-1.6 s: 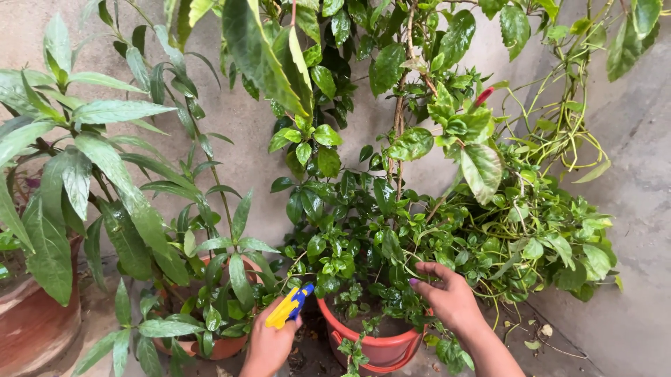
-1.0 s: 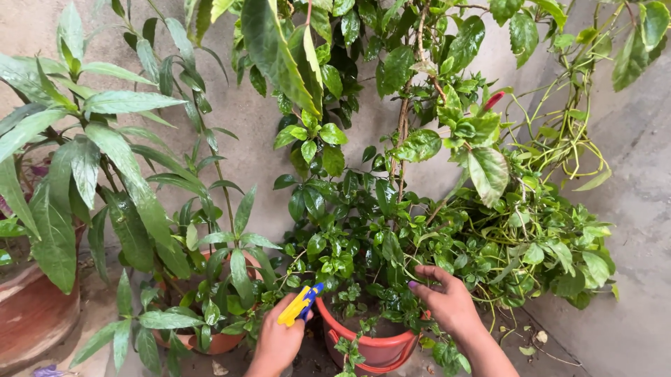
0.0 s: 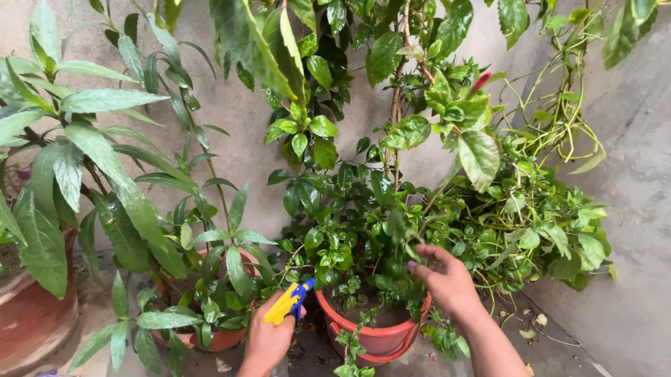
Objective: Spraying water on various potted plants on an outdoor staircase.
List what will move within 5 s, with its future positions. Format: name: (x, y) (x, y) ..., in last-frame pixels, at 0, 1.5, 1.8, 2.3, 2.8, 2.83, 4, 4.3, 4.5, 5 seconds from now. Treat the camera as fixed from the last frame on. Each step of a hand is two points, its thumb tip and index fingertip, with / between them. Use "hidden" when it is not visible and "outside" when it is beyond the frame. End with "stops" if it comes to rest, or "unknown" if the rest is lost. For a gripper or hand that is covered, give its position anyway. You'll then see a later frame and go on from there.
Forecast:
clear spray bottle with yellow and blue trigger head: (287, 304) (294, 305) (290, 300) (276, 290) (277, 281) (278, 280) (320, 297) (320, 297) (324, 299) (295, 290)
left hand: (288, 317)/(298, 309) (297, 317)/(295, 302) (291, 315)/(302, 298) (285, 301)/(293, 287) (287, 295)/(295, 280) (287, 295)/(295, 280) (319, 312)/(330, 302) (320, 313)/(329, 300) (324, 317)/(336, 299) (299, 308)/(310, 290)
right hand: (411, 268)/(415, 250) (416, 261)/(420, 250) (416, 262)/(421, 250) (414, 263)/(419, 253) (415, 260)/(419, 249) (413, 259)/(419, 248) (387, 316)/(386, 278) (387, 318)/(386, 280) (384, 315)/(386, 272) (388, 318)/(391, 268)

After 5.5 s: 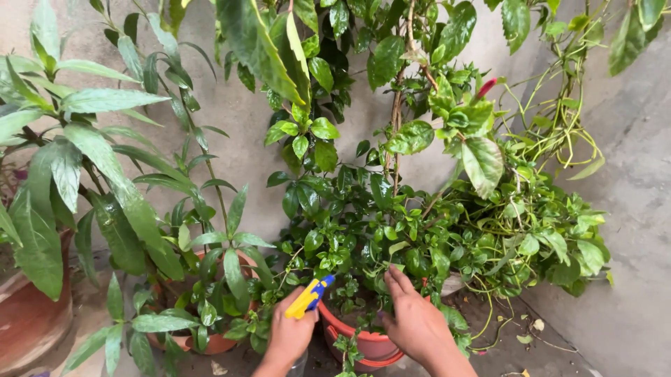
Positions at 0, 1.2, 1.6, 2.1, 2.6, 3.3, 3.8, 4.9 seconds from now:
clear spray bottle with yellow and blue trigger head: (307, 299) (291, 302) (315, 290) (391, 248) (442, 234) (396, 236) (325, 222) (290, 293)
left hand: (310, 312)/(313, 306) (297, 316)/(304, 305) (316, 305)/(325, 277) (386, 263)/(397, 229) (438, 246)/(444, 219) (399, 243)/(399, 239) (335, 228)/(333, 206) (297, 304)/(296, 285)
right hand: (388, 320)/(389, 270) (415, 266)/(431, 241) (436, 247)/(467, 196) (443, 264)/(455, 237) (441, 267)/(455, 230) (438, 256)/(453, 230) (435, 254)/(451, 229) (431, 262)/(450, 229)

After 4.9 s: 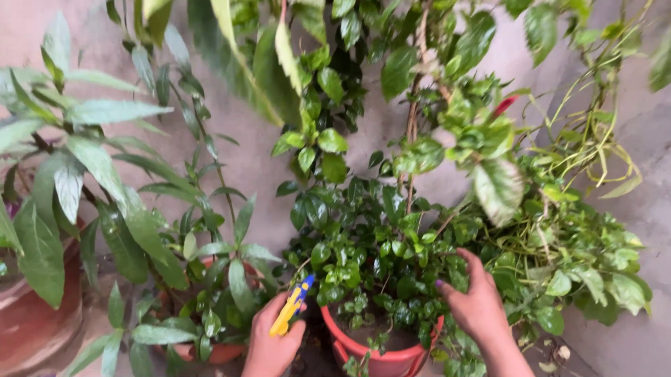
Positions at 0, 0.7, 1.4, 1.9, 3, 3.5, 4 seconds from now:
clear spray bottle with yellow and blue trigger head: (290, 308) (284, 309) (280, 301) (286, 305) (379, 258) (394, 257) (376, 264)
left hand: (297, 320)/(297, 300) (296, 315)/(295, 306) (283, 316)/(296, 297) (291, 315)/(297, 309) (422, 263)/(374, 243) (361, 231)/(355, 227) (306, 224)/(282, 214)
right hand: (439, 285)/(461, 250) (436, 300)/(461, 257) (437, 299)/(461, 257) (436, 300)/(461, 255) (370, 304)/(376, 239) (383, 275)/(383, 245) (370, 284)/(377, 252)

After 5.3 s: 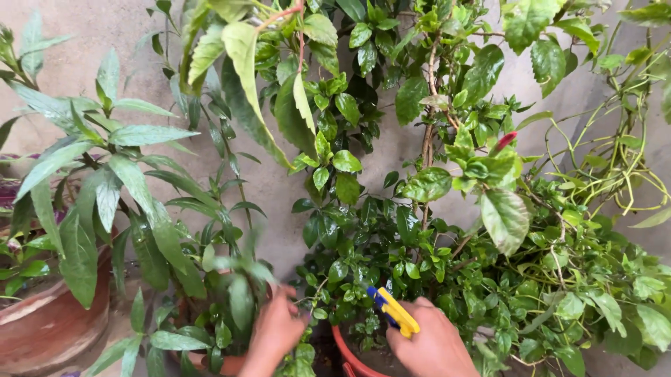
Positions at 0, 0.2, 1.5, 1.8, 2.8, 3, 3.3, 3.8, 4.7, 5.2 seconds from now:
clear spray bottle with yellow and blue trigger head: (394, 312) (382, 320) (336, 336) (341, 338) (342, 332) (340, 334) (341, 331) (351, 322) (339, 321) (339, 320)
left hand: (305, 316)/(290, 290) (303, 353)/(285, 306) (274, 269)/(279, 265) (267, 266)/(276, 264) (269, 268)/(283, 267) (267, 261)/(280, 265) (268, 258)/(263, 257) (272, 257)/(274, 259) stops
right hand: (392, 331)/(391, 306) (382, 341)/(378, 312) (340, 356)/(342, 336) (342, 358)/(351, 339) (345, 353)/(347, 328) (344, 359)/(347, 332) (344, 354)/(347, 328) (346, 345)/(346, 331) (336, 343)/(337, 323) (330, 344)/(337, 325)

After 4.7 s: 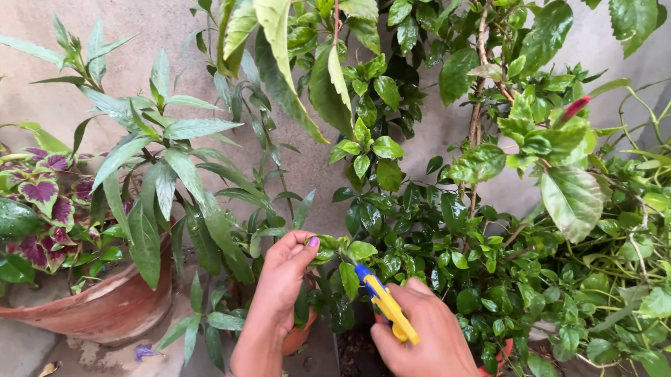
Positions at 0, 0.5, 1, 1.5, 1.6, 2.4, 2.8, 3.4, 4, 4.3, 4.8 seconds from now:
clear spray bottle with yellow and blue trigger head: (387, 305) (387, 303) (391, 304) (393, 304) (390, 306) (394, 303) (390, 308) (394, 309) (390, 317) (385, 323) (384, 324)
left hand: (316, 240)/(319, 243) (317, 242)/(323, 245) (316, 240)/(322, 242) (321, 235)/(324, 236) (321, 234)/(324, 235) (321, 235)/(325, 238) (322, 235)/(326, 238) (321, 233)/(326, 236) (321, 231)/(327, 234) (321, 230)/(326, 234) (328, 216)/(330, 217)
right hand: (384, 326)/(385, 307) (379, 327)/(385, 308) (384, 330)/(385, 309) (385, 325)/(387, 303) (385, 328)/(385, 304) (388, 326)/(394, 300) (385, 332)/(387, 299) (389, 332)/(397, 319) (384, 341)/(394, 319) (379, 350)/(387, 329) (377, 351)/(387, 324)

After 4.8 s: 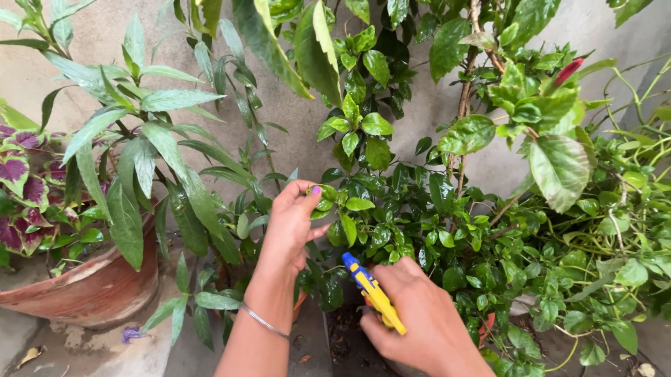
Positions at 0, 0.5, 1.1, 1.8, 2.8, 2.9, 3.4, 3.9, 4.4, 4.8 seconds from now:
clear spray bottle with yellow and blue trigger head: (375, 294) (389, 284) (420, 267) (488, 182) (497, 227) (481, 228) (423, 216) (420, 213) (404, 214) (403, 212)
left hand: (318, 190)/(320, 191) (321, 189)/(325, 194) (337, 151)/(329, 144) (347, 114)/(348, 119) (361, 141)/(370, 143) (348, 148)/(357, 151) (339, 161)/(347, 166) (346, 145)/(342, 139) (337, 150)/(344, 145) (331, 160)/(338, 153)
right hand: (368, 320)/(378, 294) (378, 308)/(388, 285) (401, 284)/(409, 260) (467, 147)/(449, 126) (469, 184)/(456, 159) (447, 189)/(436, 172) (407, 233)/(416, 219) (409, 233)/(420, 221) (387, 239)/(399, 229) (389, 236)/(398, 220)

